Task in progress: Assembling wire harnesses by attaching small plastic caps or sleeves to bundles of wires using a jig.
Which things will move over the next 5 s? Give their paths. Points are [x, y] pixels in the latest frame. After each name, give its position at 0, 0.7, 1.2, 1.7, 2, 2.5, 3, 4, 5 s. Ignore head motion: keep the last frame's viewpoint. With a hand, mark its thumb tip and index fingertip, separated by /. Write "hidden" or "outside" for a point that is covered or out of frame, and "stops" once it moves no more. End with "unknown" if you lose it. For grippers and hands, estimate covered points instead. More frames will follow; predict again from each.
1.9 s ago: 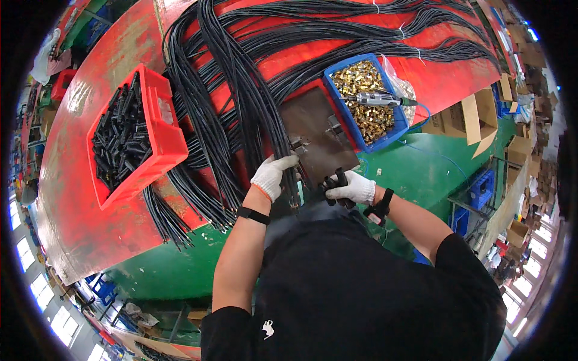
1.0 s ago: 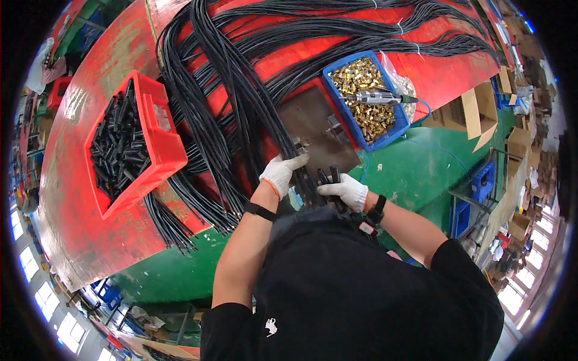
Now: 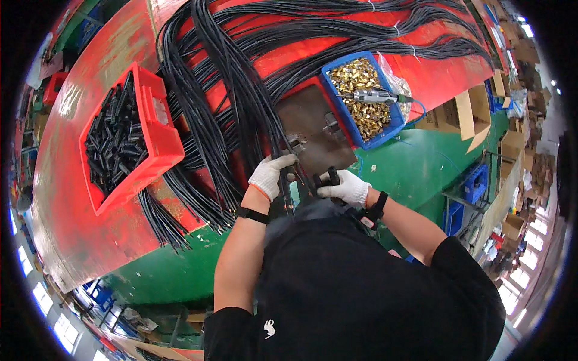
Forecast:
handful of black plastic sleeves: [328, 180] [332, 186] [287, 125] [297, 154] [315, 159] [331, 198] [326, 191] [302, 148] [308, 173]
left hand: [293, 158]/[292, 155] [301, 155]/[299, 151] [273, 154]/[276, 159] [280, 151]/[287, 151] [282, 160]/[285, 155] [295, 156]/[292, 153] [299, 154]/[295, 151] [283, 157]/[286, 155] [294, 157]/[292, 158]
right hand: [319, 194]/[317, 187] [321, 199]/[317, 195] [282, 135]/[284, 128] [293, 160]/[289, 149] [309, 169]/[307, 162] [331, 211]/[323, 198] [321, 197]/[319, 187] [297, 148]/[294, 141] [302, 182]/[300, 172]

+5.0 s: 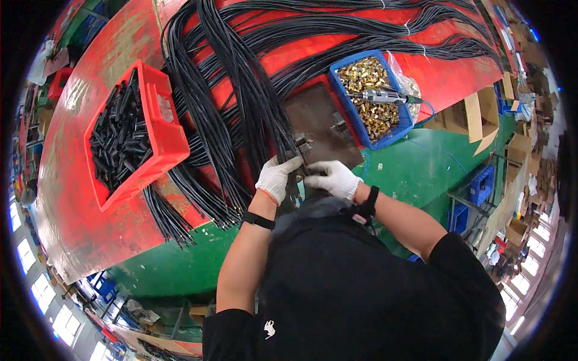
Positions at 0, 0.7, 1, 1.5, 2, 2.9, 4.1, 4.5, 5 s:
bundle of long black cables: [248, 81] [250, 83] [250, 81] [248, 81] [250, 86] [246, 78] [216, 50] [217, 43] [226, 41]
handful of black plastic sleeves: [313, 173] [310, 155] [325, 188] [333, 200] [288, 129] hidden hidden hidden hidden
left hand: [299, 157]/[298, 157] [283, 158]/[284, 156] [294, 153]/[295, 151] [299, 151]/[297, 149] [267, 157]/[276, 159] [275, 157]/[278, 159] [267, 168]/[265, 165] stops
right hand: [307, 182]/[306, 172] [308, 166]/[299, 147] [323, 196]/[315, 182] [332, 211]/[325, 196] [282, 138]/[286, 125] [365, 132]/[376, 112] [143, 155]/[126, 134] [153, 149]/[140, 136] [152, 150]/[142, 140]

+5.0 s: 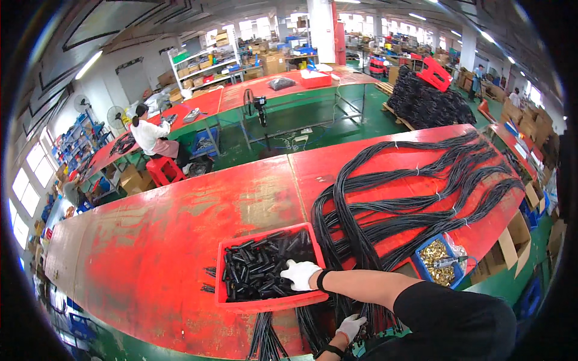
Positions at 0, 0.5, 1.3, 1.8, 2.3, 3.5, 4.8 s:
bundle of long black cables: [354, 230] [354, 235] [352, 232] [357, 237] [370, 249] [369, 253] [371, 255]
handful of black plastic sleeves: hidden [284, 258] [295, 244] [373, 255] [410, 292] [417, 323] [405, 317]
left hand: [366, 318]/[366, 319] [366, 318]/[366, 319] [370, 317]/[372, 318] [376, 302]/[383, 307] [389, 312]/[386, 310] [397, 309]/[396, 308] [388, 305]/[392, 304]
right hand: [294, 286]/[285, 276] [283, 268]/[281, 256] [289, 250]/[287, 245] [367, 262]/[365, 259] [404, 285]/[402, 288] [410, 327]/[410, 329] [409, 317]/[399, 312]

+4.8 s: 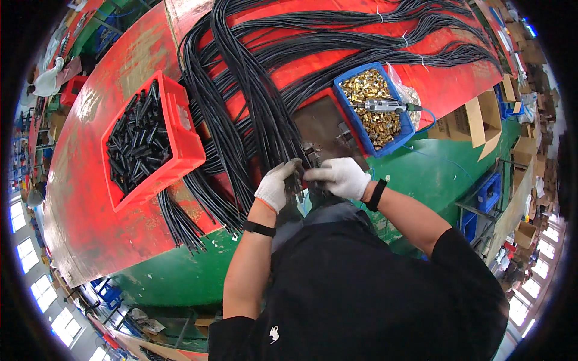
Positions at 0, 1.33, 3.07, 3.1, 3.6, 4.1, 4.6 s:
handful of black plastic sleeves: [318, 183] [297, 151] [312, 159] [309, 154] [312, 152] [314, 151] [316, 149]
left hand: [293, 162]/[302, 159] [271, 160]/[280, 163] [297, 157]/[300, 157] [294, 158]/[297, 158] [274, 159]/[254, 158] [280, 161]/[258, 159] [258, 163]/[256, 165]
right hand: [325, 183]/[308, 176] [302, 154]/[286, 154] [306, 170]/[307, 162] [302, 163]/[304, 156] [287, 149]/[299, 123] [289, 155]/[299, 120] [303, 132]/[304, 139]

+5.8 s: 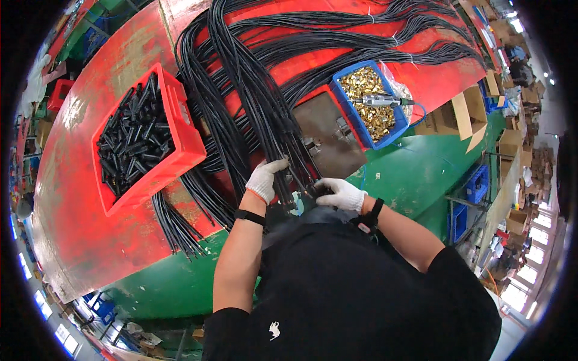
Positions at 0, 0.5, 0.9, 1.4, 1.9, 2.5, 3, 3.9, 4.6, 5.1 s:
bundle of long black cables: [256, 90] [254, 91] [257, 94] [254, 92] [251, 91] [255, 97] [254, 94] [239, 84] stops
handful of black plastic sleeves: [322, 191] [327, 201] [322, 198] [304, 176] [296, 163] [322, 199] [311, 187] hidden hidden hidden
left hand: [287, 157]/[288, 155] [286, 161]/[286, 157] [287, 162]/[285, 158] [279, 160]/[279, 161] [273, 165]/[275, 162] [288, 160]/[288, 157] [291, 162]/[289, 158] [264, 177]/[262, 175] [266, 183]/[268, 178] [266, 182]/[267, 176]
right hand: [317, 203]/[313, 190] [324, 211]/[320, 202] [320, 209]/[315, 201] [297, 183]/[300, 176] [292, 167]/[284, 148] [321, 213]/[311, 194] [309, 198]/[304, 185] [245, 82]/[236, 71] [162, 96]/[136, 123] [162, 106]/[144, 122]

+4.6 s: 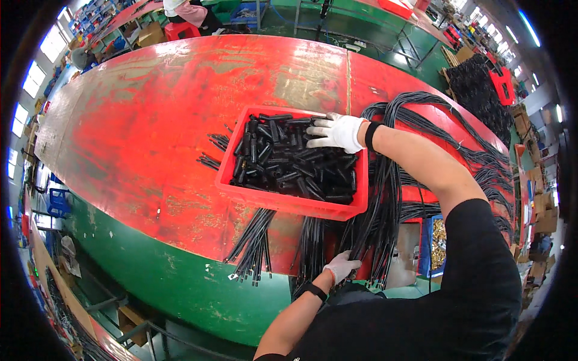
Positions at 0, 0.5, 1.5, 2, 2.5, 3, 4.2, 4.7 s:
bundle of long black cables: [387, 185] [385, 184] [393, 179] [394, 198] stops
handful of black plastic sleeves: hidden [324, 144] [415, 234] [398, 277] [395, 283] [393, 281] [393, 263] [391, 260]
left hand: [361, 263]/[358, 260] [360, 262]/[356, 258] [373, 260]/[374, 263] [380, 259]/[381, 260] [389, 260]/[387, 259] [385, 262]/[382, 260] stops
right hand: [344, 148]/[309, 144] [339, 154]/[313, 149] [407, 240]/[410, 223] [391, 292]/[390, 275] [390, 298]/[383, 288] [385, 290]/[380, 285] [386, 273]/[382, 264] [385, 270]/[383, 259]

